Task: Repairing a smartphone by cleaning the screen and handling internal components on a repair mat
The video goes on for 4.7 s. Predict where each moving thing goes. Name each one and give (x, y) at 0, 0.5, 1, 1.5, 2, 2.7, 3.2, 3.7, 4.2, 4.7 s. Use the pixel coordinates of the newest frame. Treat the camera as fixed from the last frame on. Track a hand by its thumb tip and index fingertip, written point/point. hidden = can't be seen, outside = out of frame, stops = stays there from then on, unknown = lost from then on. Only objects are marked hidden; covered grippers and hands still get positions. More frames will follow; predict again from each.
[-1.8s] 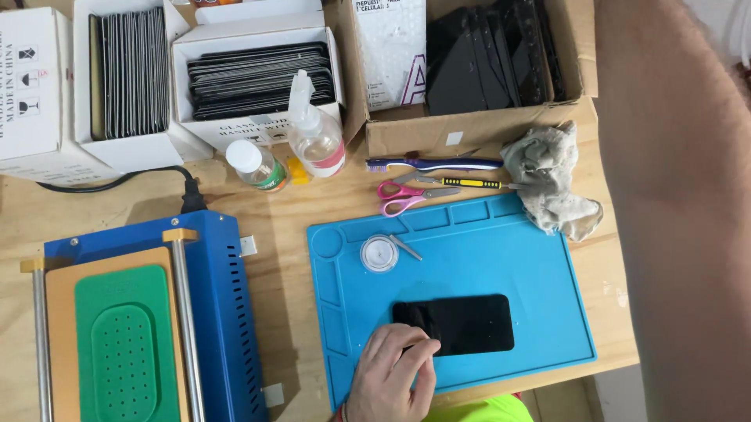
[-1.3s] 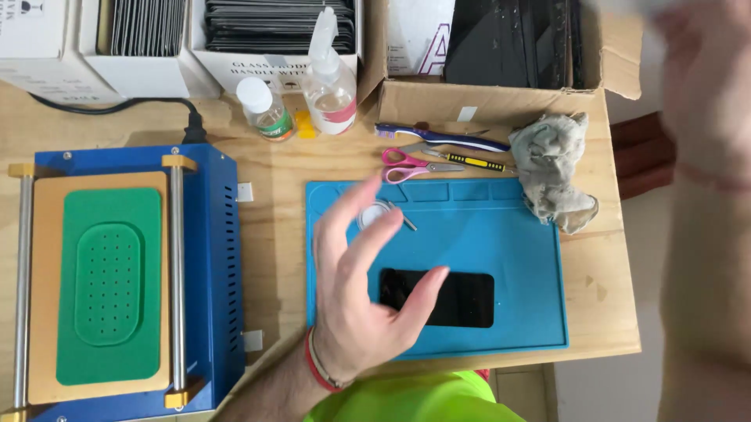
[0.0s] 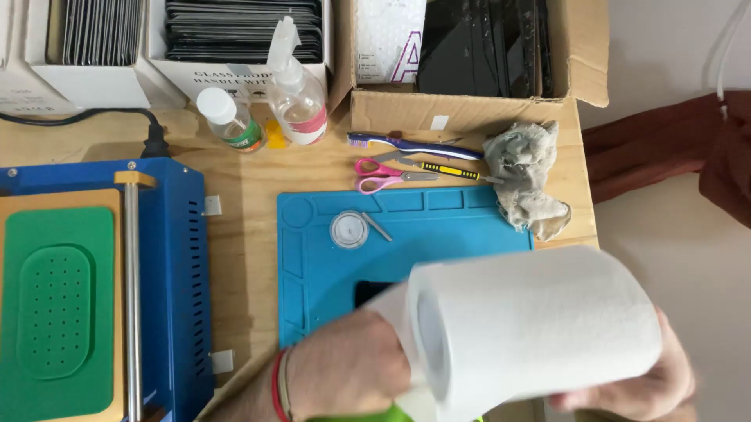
white paper towel piece: hidden hidden (407, 393) (426, 320) (406, 276) (405, 258) (420, 274) (403, 268) (396, 249) (394, 239)

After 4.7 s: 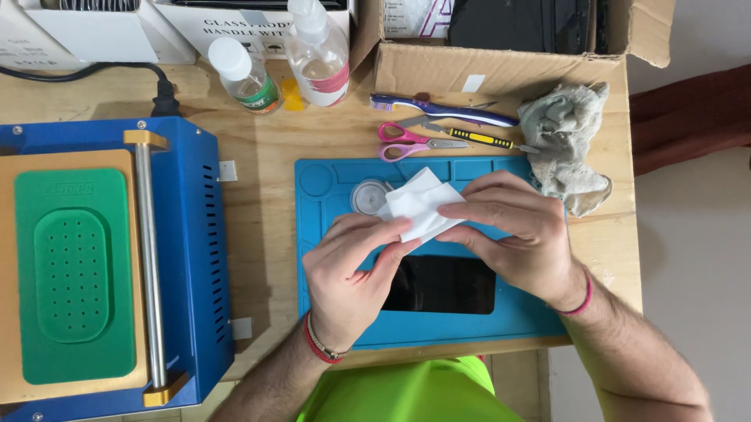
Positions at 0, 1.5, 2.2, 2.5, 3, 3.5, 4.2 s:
white paper towel piece: (422, 206) (384, 192) (368, 162) (370, 159) (370, 159) (343, 152) (306, 161)
clear spray bottle with pink label: (319, 61) (311, 56) (531, 239) (454, 271) (453, 274) (473, 207) (304, 81)
left hand: (417, 235)/(408, 214) (348, 204)/(362, 200) (341, 189)/(333, 180) (342, 187)/(334, 178) (344, 189)/(336, 179) (321, 189)/(312, 185) (302, 199)/(292, 194)
right hand: (437, 228)/(441, 208) (301, 49)/(326, 0) (584, 214)/(525, 178) (449, 240)/(417, 208) (448, 247)/(415, 247) (496, 192)/(487, 132) (295, 72)/(311, 7)

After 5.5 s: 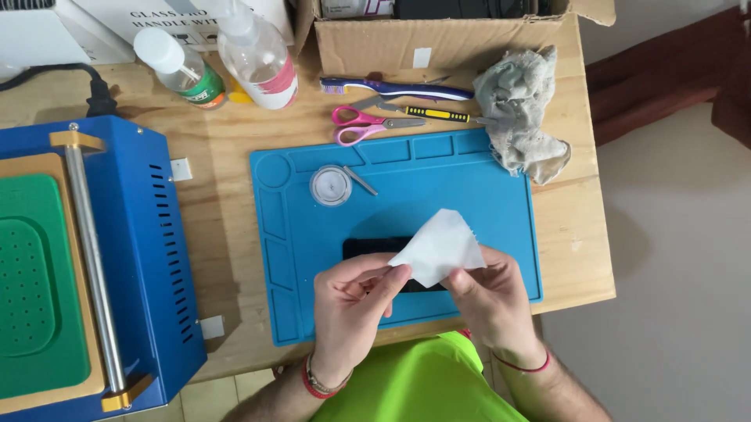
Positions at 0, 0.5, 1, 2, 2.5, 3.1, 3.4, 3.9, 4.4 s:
black smartphone screen panel: (401, 264) (401, 264) (410, 253) stops
white paper towel piece: (440, 247) (550, 229) (432, 260) (389, 256) (477, 244) (380, 248) (469, 223) (366, 244) (475, 212)
left hand: (405, 271)/(407, 257) (371, 293)/(354, 218) (390, 296)/(352, 223) (364, 294)/(345, 231) (366, 294)/(342, 232) (365, 294)/(345, 232) (367, 296)/(342, 232) (362, 301)/(339, 233) (368, 295)/(338, 230)
right hand: (456, 276)/(438, 260) (562, 245)/(563, 250) (455, 279)/(445, 269) (356, 350)/(372, 274) (453, 319)/(474, 253) (347, 354)/(363, 268) (430, 297)/(459, 225) (324, 350)/(345, 262) (447, 303)/(470, 223)

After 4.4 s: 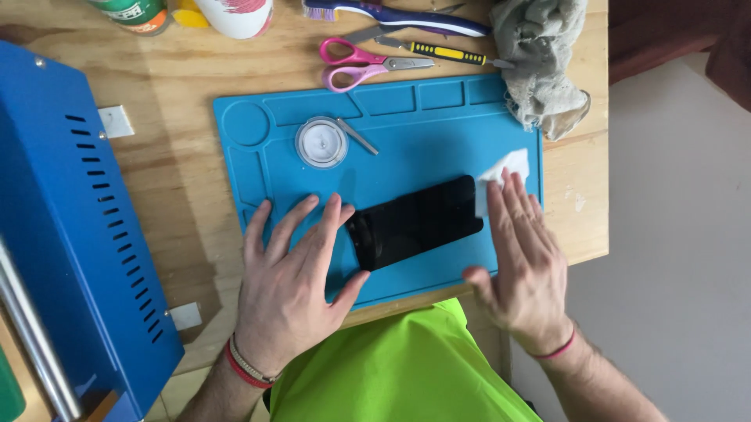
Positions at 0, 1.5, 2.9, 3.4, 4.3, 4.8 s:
white paper towel piece: (502, 176) (396, 243) (469, 211) (451, 198) (425, 209) (423, 233)
left hand: (371, 271)/(338, 200) (393, 306)/(329, 195) (371, 271)/(332, 198) stops
right hand: (471, 281)/(491, 188) (374, 358)/(379, 265) (433, 312)/(448, 223) (412, 300)/(430, 211) (390, 316)/(405, 225) (391, 345)/(403, 250)

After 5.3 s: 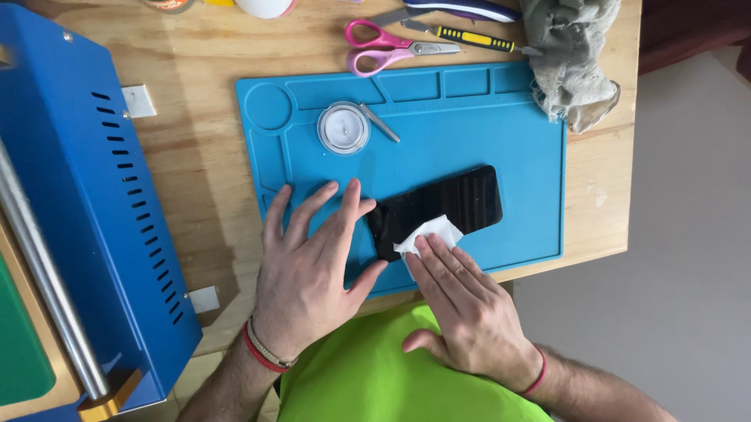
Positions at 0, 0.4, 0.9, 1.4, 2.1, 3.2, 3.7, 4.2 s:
white paper towel piece: (429, 237) (400, 215) (385, 202) (461, 179) (499, 168) (499, 184) (478, 212) (386, 199)
left hand: (390, 260)/(357, 185) (389, 260)/(352, 185) (384, 263)/(331, 178) (392, 261)/(340, 176) (392, 260)/(355, 183) (397, 264)/(358, 184) (396, 263)/(354, 181) (400, 268)/(342, 179)
right hand: (400, 350)/(409, 254) (373, 336)/(379, 237) (346, 324)/(359, 221) (427, 282)/(441, 191) (448, 266)/(474, 181) (450, 279)/(475, 193) (448, 321)/(457, 227) (363, 326)/(369, 221)

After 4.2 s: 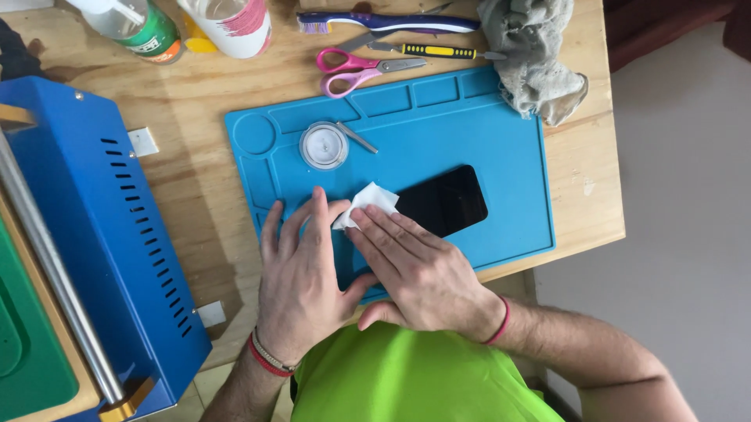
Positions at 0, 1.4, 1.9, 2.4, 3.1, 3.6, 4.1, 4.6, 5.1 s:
black smartphone screen panel: (420, 212) (417, 213) (419, 213) (420, 218) (407, 177) (432, 206) (457, 203) (396, 171) (382, 172)
white paper towel piece: (366, 206) (477, 210) (368, 218) (475, 180) (547, 193) (467, 228) (509, 203) (452, 193) (422, 241)
left hand: (387, 271)/(321, 191) (372, 263)/(331, 193) (341, 279)/(327, 191) (372, 266)/(330, 192) (370, 225)/(360, 198) (422, 227)/(399, 203) (441, 222)/(428, 193) (395, 199)/(396, 192) (380, 197)/(365, 215)
right hand: (353, 328)/(352, 229) (465, 319)/(460, 226) (370, 339)/(355, 242) (461, 283)/(458, 194) (573, 216)/(574, 188) (481, 256)/(475, 227) (521, 236)/(507, 202) (465, 294)/(449, 210) (430, 340)/(413, 266)

